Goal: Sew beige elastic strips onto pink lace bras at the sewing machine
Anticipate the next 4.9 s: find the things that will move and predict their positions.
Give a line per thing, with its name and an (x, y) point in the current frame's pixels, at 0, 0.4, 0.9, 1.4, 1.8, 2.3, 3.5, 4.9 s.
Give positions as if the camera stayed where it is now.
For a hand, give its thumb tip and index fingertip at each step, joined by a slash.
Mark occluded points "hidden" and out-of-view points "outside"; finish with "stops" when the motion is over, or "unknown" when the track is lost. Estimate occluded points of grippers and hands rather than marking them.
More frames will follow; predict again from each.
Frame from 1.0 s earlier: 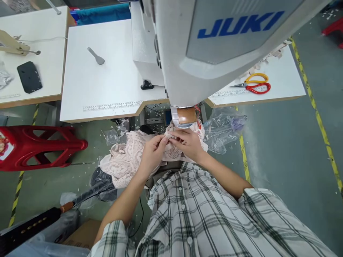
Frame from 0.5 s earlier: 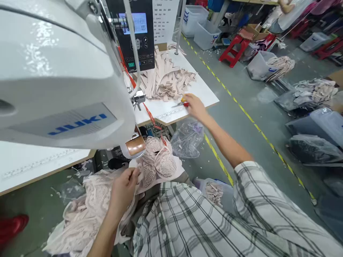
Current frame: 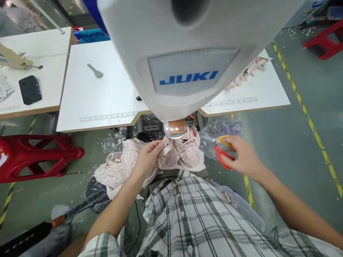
red and yellow handled scissors: (221, 146) (186, 155) (188, 160) (181, 158) (198, 153) (227, 90) (230, 94) (230, 94)
pink lace bra: (181, 153) (178, 154) (176, 155) (174, 154) (178, 155) (186, 155) (188, 134) (188, 134)
left hand: (169, 142)/(168, 150) (168, 148)/(170, 154) (164, 144)/(164, 152) (164, 145)/(165, 151) (158, 143)/(160, 145) (161, 143)/(163, 143) (172, 130)/(175, 125) (172, 130)/(174, 126)
right hand: (221, 150)/(218, 140) (187, 160)/(184, 150) (189, 167)/(188, 155) (182, 163)/(178, 153) (199, 156)/(196, 149) (228, 100)/(226, 95) (180, 105)/(178, 104) (180, 105)/(178, 103)

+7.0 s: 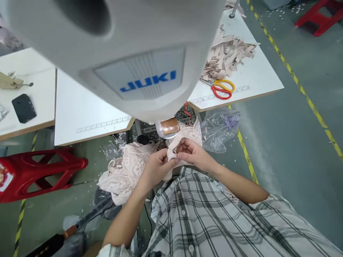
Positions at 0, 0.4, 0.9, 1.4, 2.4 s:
pink lace bra: (185, 141) (179, 150) (181, 152) (194, 149) (199, 149)
left hand: (176, 158)/(172, 159) (158, 154)/(162, 153) (182, 186)/(173, 196) (185, 155)/(178, 144) (183, 147)/(182, 144)
right hand: (178, 153)/(175, 145) (173, 175)/(174, 173) (193, 146)/(184, 143) (205, 172)/(204, 169) (250, 12)/(246, 23)

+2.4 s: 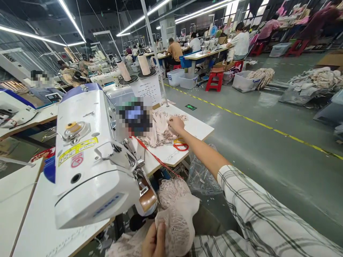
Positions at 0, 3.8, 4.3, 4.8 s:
pink lace bra: (176, 214) (152, 220) (152, 220) (157, 216)
left hand: (160, 221)/(163, 216) (141, 208)/(146, 202) stops

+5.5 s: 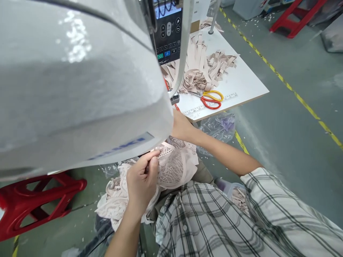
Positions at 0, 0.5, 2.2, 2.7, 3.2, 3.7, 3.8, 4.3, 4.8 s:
pink lace bra: (176, 163) (176, 163) (179, 157) (182, 155) (178, 156) (176, 158) (177, 158) (177, 159) (198, 173)
left hand: (153, 158)/(158, 152) (151, 159)/(151, 151) (174, 158)/(166, 142) (175, 159)/(168, 141) (162, 159)/(149, 145) (150, 155)/(153, 151) (151, 155)/(153, 152) (149, 155)/(153, 152) (169, 169)/(178, 175)
right hand: (156, 125)/(152, 123) (154, 125)/(152, 123) (160, 123)/(158, 123) (161, 124)/(159, 123) (172, 136)/(174, 133) (172, 148)/(176, 143) (173, 148)/(176, 143) (170, 150)/(175, 142) (189, 166)/(180, 162)

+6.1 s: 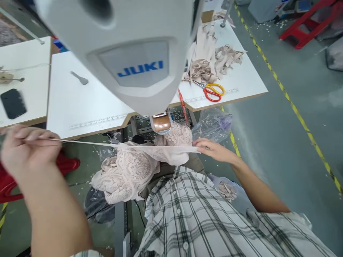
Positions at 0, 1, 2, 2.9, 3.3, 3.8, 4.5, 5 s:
pink lace bra: (173, 146) (175, 146) (172, 142) (166, 140) (170, 141) (170, 139) stops
beige elastic strip: (123, 146) (166, 143) (175, 157) (174, 145) (179, 147) (180, 144) (181, 143) (183, 144)
left hand: (22, 127)/(27, 133) (166, 149)/(164, 151) (177, 155)/(170, 156) (171, 144)/(168, 142) (175, 150)/(170, 153) (175, 147)/(172, 147) (178, 149)/(176, 143) (177, 148)/(174, 149)
right hand: (198, 148)/(198, 153) (172, 140)/(173, 143) (178, 157)/(178, 153) (173, 144)/(172, 145) (178, 149)/(179, 150) (177, 146)/(177, 148) (183, 145)/(182, 141) (181, 147)/(179, 144)

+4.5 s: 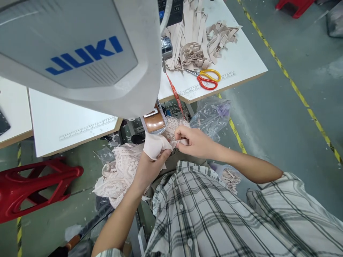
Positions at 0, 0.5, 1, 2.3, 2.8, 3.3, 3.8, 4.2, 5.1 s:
pink lace bra: (163, 140) (166, 138) (167, 136) (138, 147) (153, 132) (152, 129) (151, 129) (149, 127) (153, 126)
beige elastic strip: (176, 143) (179, 144) (179, 141) (159, 129) (159, 117) (158, 120) (159, 114) (158, 111) hidden
left hand: (173, 150)/(170, 143) (172, 150)/(169, 150) (173, 141)/(168, 141) (165, 186)/(134, 164) (156, 142)/(157, 126) (161, 139)/(158, 118) (159, 138)/(160, 116) (153, 137)/(160, 121) (157, 129)/(150, 117)
right hand: (179, 144)/(177, 141) (176, 147)/(174, 144) (172, 144)/(172, 146) (162, 133)/(161, 137) (157, 121)/(162, 123) (158, 116)/(157, 119) (166, 118)/(156, 123) (166, 117)/(157, 119) unknown

